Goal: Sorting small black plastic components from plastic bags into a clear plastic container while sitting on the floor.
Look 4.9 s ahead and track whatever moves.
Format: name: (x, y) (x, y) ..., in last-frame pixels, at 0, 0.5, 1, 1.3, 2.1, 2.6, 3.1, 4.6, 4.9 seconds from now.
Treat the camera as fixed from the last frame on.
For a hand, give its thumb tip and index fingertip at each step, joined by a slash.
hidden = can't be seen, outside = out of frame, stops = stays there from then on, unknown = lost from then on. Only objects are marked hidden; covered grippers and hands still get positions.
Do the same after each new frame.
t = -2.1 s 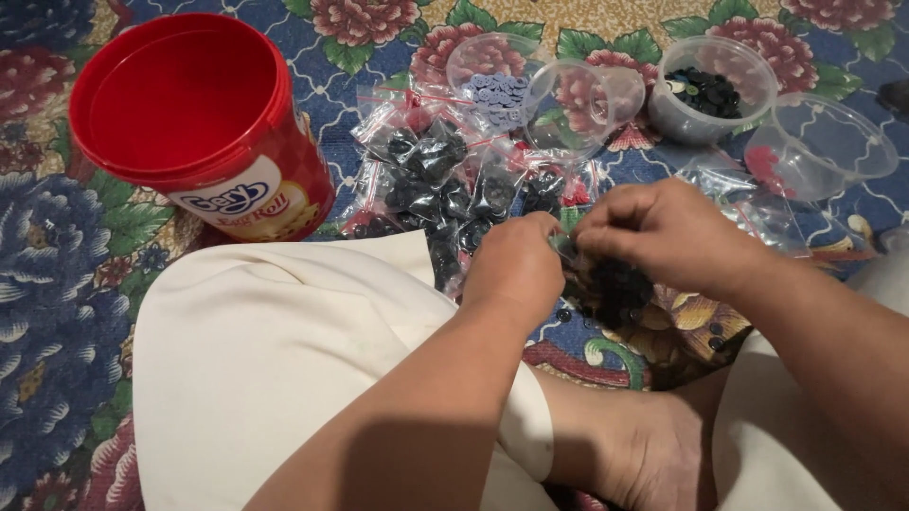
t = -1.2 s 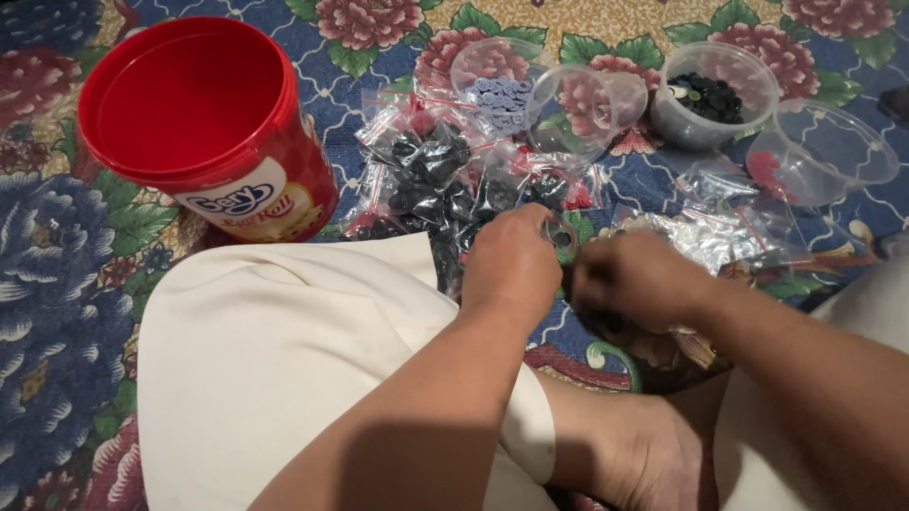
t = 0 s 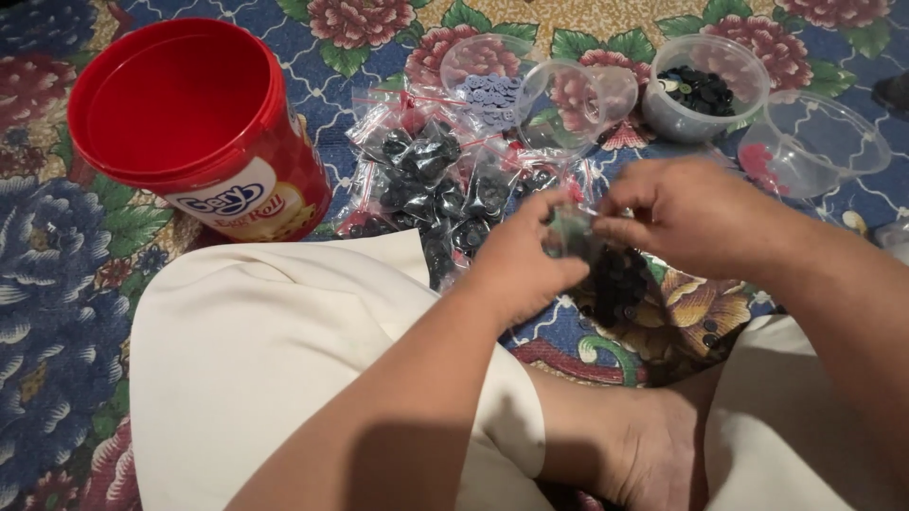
small clear zip bag of black buttons: (571, 236) (572, 251) (582, 211) (613, 196) (580, 251) (573, 259) (481, 194) (474, 232) (474, 232)
small clear zip bag: hidden hidden hidden hidden hidden hidden (696, 214) (598, 285) (576, 282)
left hand: (574, 275)/(565, 195) (577, 260)/(576, 250) (572, 245)/(575, 225) (577, 236)/(587, 224) (579, 236)/(579, 233) (557, 239)/(562, 244) (502, 227)/(498, 197) (592, 284)/(589, 276) (576, 266)/(564, 263)
right hand: (608, 232)/(614, 226) (600, 236)/(607, 235) (626, 185)/(613, 184) (654, 160)/(646, 163) (615, 233)/(610, 238) (583, 242)/(592, 253) (686, 236)/(697, 218) (615, 271)/(600, 272) (595, 262)/(590, 257)

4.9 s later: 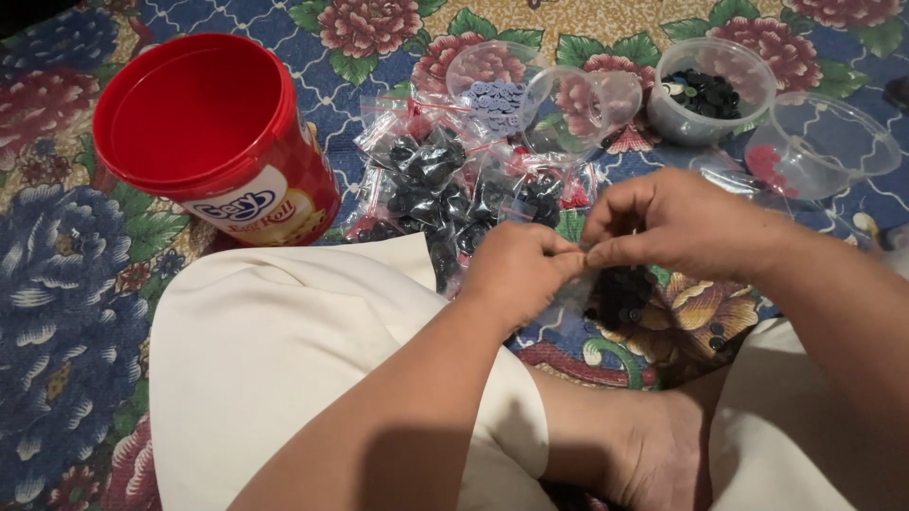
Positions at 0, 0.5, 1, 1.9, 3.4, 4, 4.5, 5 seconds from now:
small clear zip bag: (579, 284) (591, 284) (572, 272) (581, 261) (551, 219) (566, 239) (569, 242) (575, 241)
left hand: (580, 268)/(568, 265) (587, 275)/(584, 276) (591, 277)/(566, 289) (561, 248)/(551, 266) (557, 233)/(548, 212) (568, 255)/(558, 223) (567, 264)/(567, 241) (575, 262)/(568, 222)
right hand: (598, 264)/(593, 258) (604, 250)/(601, 257) (598, 252)/(584, 258) (603, 249)/(625, 247) (639, 198)/(630, 184) (670, 272)/(656, 243) (665, 238)/(680, 219) (622, 299)/(617, 274)

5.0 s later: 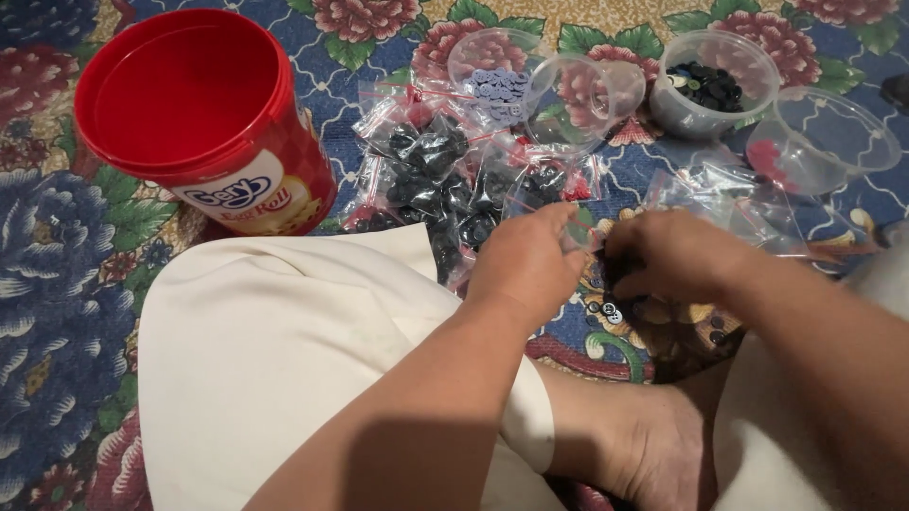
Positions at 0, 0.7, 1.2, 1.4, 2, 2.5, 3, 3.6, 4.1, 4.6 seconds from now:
small clear zip bag: (575, 234) (587, 247) (591, 244) (592, 239) (579, 241) (593, 247) (592, 245) (595, 243) (587, 238) (575, 239)
left hand: (576, 255)/(568, 215) (577, 273)/(577, 222) (577, 275)/(578, 220) (581, 269)/(583, 219) (578, 266)/(576, 224) (582, 275)/(586, 223) (582, 272)/(584, 221) (584, 272)/(585, 221) (581, 260)/(584, 217) (580, 258)/(581, 224)
right hand: (620, 293)/(614, 267) (635, 264)/(630, 259) (625, 237)/(609, 226) (617, 228)/(599, 222) (609, 290)/(605, 270) (633, 246)/(610, 234) (635, 229)/(610, 224) (630, 240)/(604, 228) (632, 235)/(630, 222) (631, 289)/(623, 287)

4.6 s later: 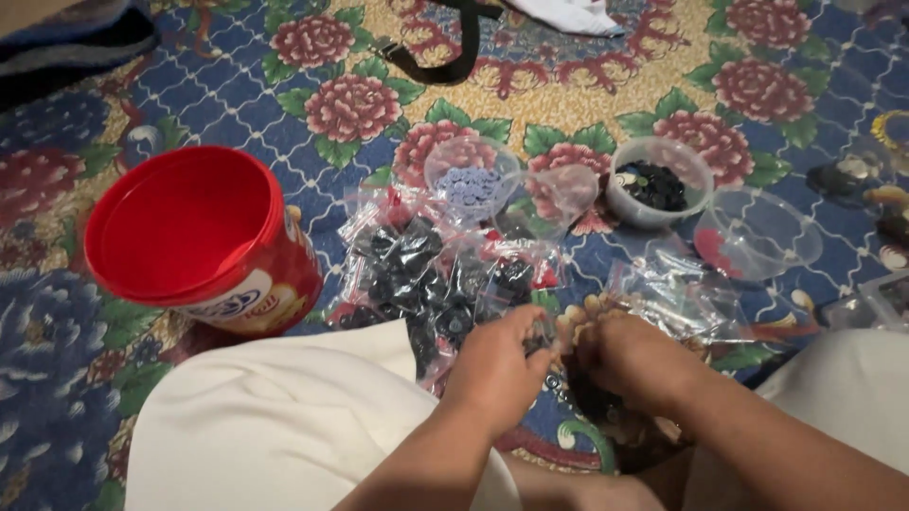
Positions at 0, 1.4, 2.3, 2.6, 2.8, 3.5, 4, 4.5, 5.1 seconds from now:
small clear zip bag: (540, 335) (546, 342) (546, 346) (530, 330) (531, 340) (530, 337) (530, 352) (544, 350) (531, 331)
loose black buttons: (572, 399) (572, 399) (572, 399) (572, 399) (572, 399) (572, 399) (572, 399) (550, 349) (568, 356)
left hand: (544, 355)/(545, 320) (536, 365)/(535, 325) (540, 366)/(544, 328) (524, 348)/(519, 312) (523, 366)/(528, 344) (522, 361)/(518, 324) (508, 371)/(521, 362) (535, 374)/(537, 354) (524, 354)/(519, 321)
right hand: (596, 372)/(590, 369) (591, 380)/(583, 376) (574, 346)/(562, 332) (578, 408)/(564, 374) (587, 381)/(578, 377) (578, 384)/(583, 355) (599, 386)/(597, 373) (564, 358)/(559, 364) (579, 370)/(580, 367)

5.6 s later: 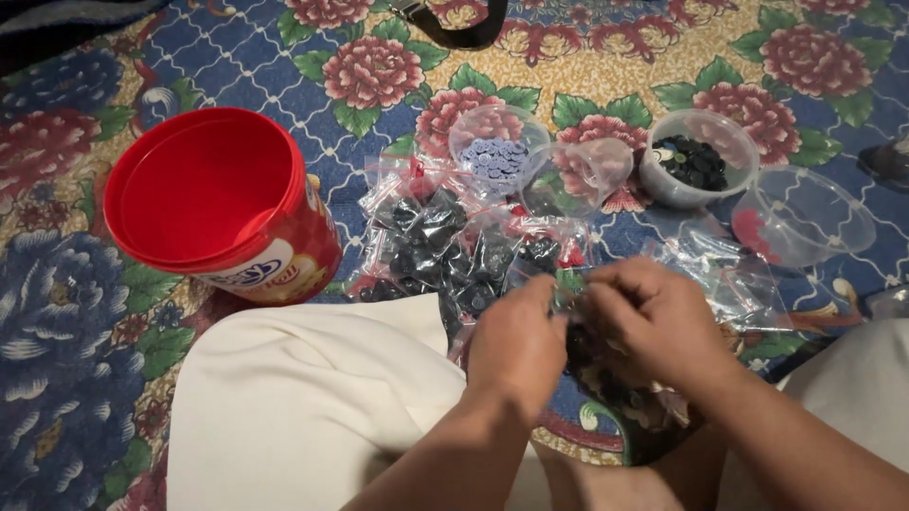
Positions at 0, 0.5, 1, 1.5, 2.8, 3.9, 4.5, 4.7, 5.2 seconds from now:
small clear zip bag: (564, 301) (564, 313) (597, 333) (582, 328) (587, 334) (582, 323) (580, 322) (588, 334) (571, 309)
loose black buttons: (582, 301) (579, 331) (596, 311) (584, 323) (594, 322) (589, 327) (587, 336) (587, 329) (622, 376)
left hand: (557, 324)/(554, 291) (548, 330)/(550, 308) (583, 359)/(592, 331) (574, 349)/(586, 322) (572, 358)/(567, 320) (572, 346)/(586, 299) (563, 340)/(573, 295) (588, 358)/(579, 289) (555, 331)/(572, 289)
right hand: (593, 295)/(583, 288) (592, 340)/(580, 340) (612, 315)/(608, 313) (606, 330)/(594, 325) (606, 319)/(616, 323) (605, 341)/(600, 332) (596, 329)/(596, 333) (589, 315)/(596, 320) (642, 408)/(631, 362)

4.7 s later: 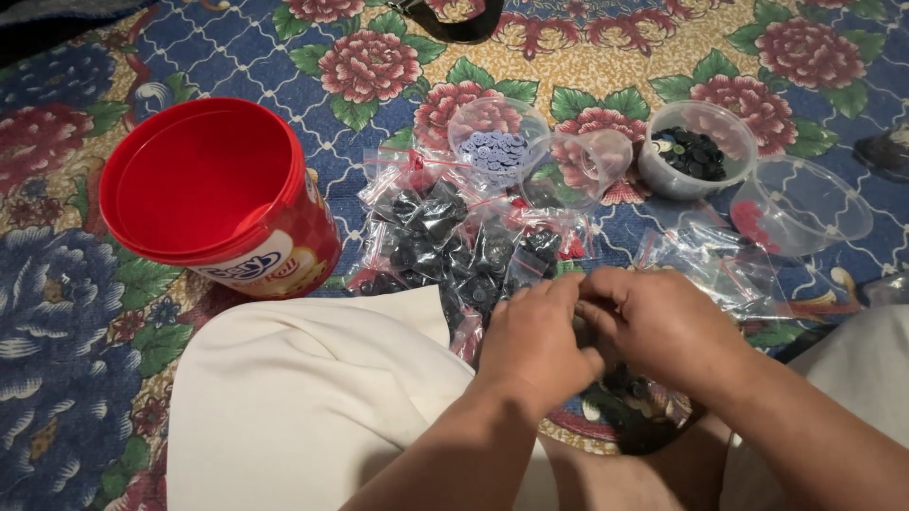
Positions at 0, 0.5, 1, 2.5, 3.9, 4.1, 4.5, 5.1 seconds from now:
small clear zip bag: (585, 326) (569, 303) (587, 323) (584, 301) (581, 324) (581, 323) stops
loose black buttons: (585, 312) (622, 365) (600, 318) (589, 298) (578, 309) (578, 308) (589, 304) hidden
left hand: (586, 350)/(576, 282) (553, 324)/(569, 283) (570, 347)/(580, 282) (575, 321)/(570, 245) (577, 345)/(566, 266) (581, 343)/(567, 260) stops
right hand: (587, 308)/(594, 312) (640, 401)/(628, 356) (612, 326)/(612, 328) (605, 305)/(591, 295) (588, 316)/(571, 306) (589, 318)/(574, 310) (608, 304)/(594, 295) (609, 368)/(595, 344)

